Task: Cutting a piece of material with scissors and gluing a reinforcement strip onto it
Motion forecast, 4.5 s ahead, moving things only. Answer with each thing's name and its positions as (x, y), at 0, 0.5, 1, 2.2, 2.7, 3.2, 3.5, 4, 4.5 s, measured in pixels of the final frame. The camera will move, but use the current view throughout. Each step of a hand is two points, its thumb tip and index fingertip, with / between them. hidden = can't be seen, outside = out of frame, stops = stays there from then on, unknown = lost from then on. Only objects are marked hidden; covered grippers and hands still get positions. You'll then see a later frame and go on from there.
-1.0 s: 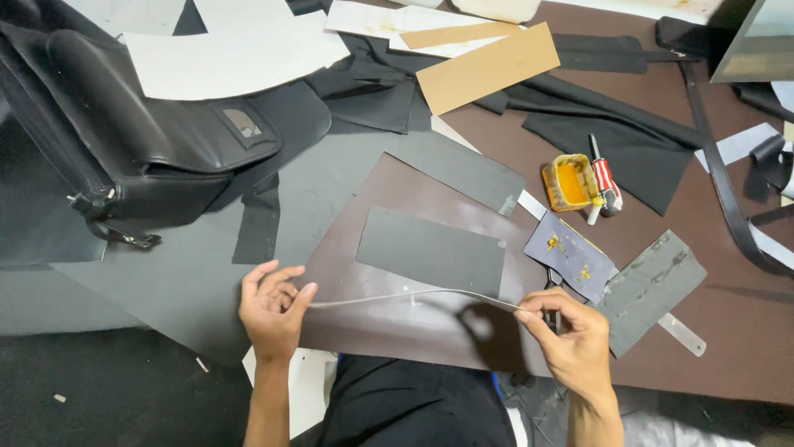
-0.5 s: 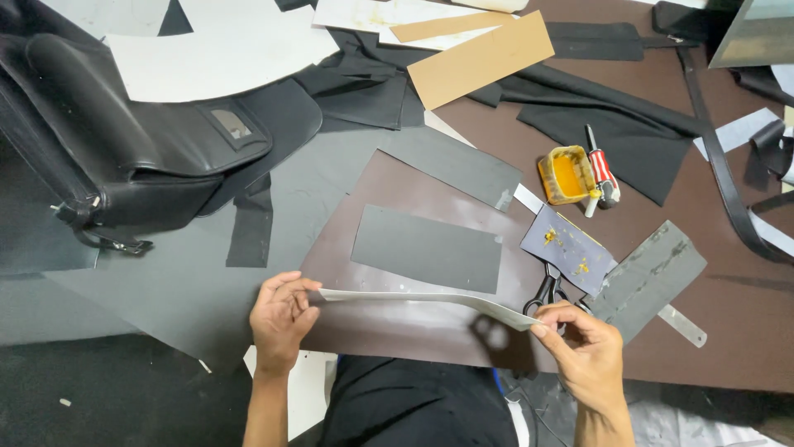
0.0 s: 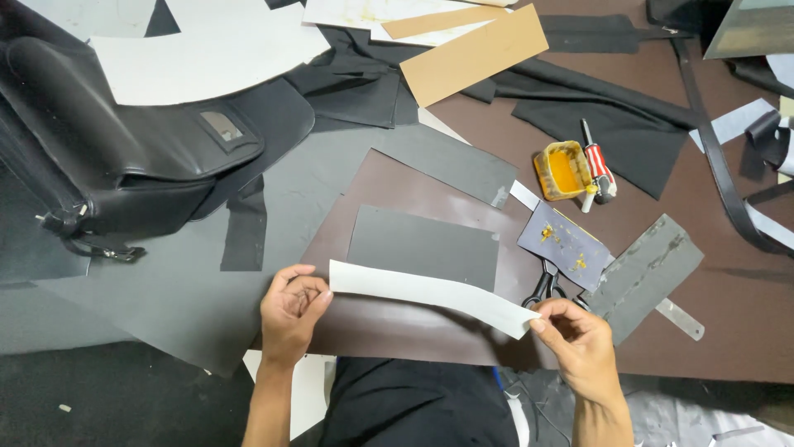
white rectangular reinforcement strip: (433, 292) (435, 296) (429, 284) (424, 243) stops
left hand: (328, 295)/(314, 272) (330, 294)/(316, 264) (339, 277)/(325, 263) (351, 237)/(331, 235) (353, 237)/(333, 236) stops
right hand: (533, 321)/(537, 325) (537, 318)/(540, 321) (518, 294)/(536, 290) (498, 249)/(521, 249) (497, 248)/(519, 248) (496, 250)/(499, 245) stops

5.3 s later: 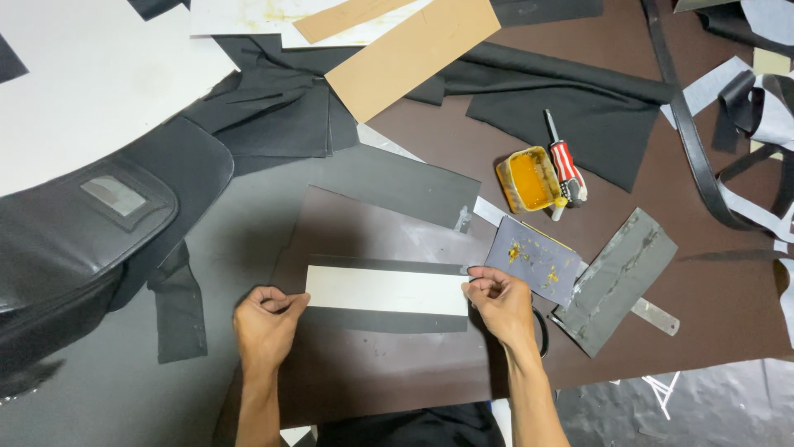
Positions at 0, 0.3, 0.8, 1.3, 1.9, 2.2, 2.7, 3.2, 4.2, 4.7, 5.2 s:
left hand: (306, 296)/(287, 302) (306, 297)/(287, 302) (306, 297)/(286, 302) (306, 297)/(287, 302) (308, 300)/(287, 300) (308, 299)/(289, 301) (308, 298)/(289, 302) (308, 299)/(287, 301) (360, 315)/(326, 270) (336, 322)/(313, 266) (403, 297)/(358, 250)
right hand: (466, 286)/(468, 276) (466, 286)/(468, 276) (466, 285)/(468, 277) (466, 285)/(468, 276) (469, 290)/(471, 274) (468, 291)/(471, 275) (466, 288)/(478, 278) (465, 287)/(483, 279) (438, 322)/(458, 280) (318, 270)/(339, 222) (416, 268)/(443, 223)

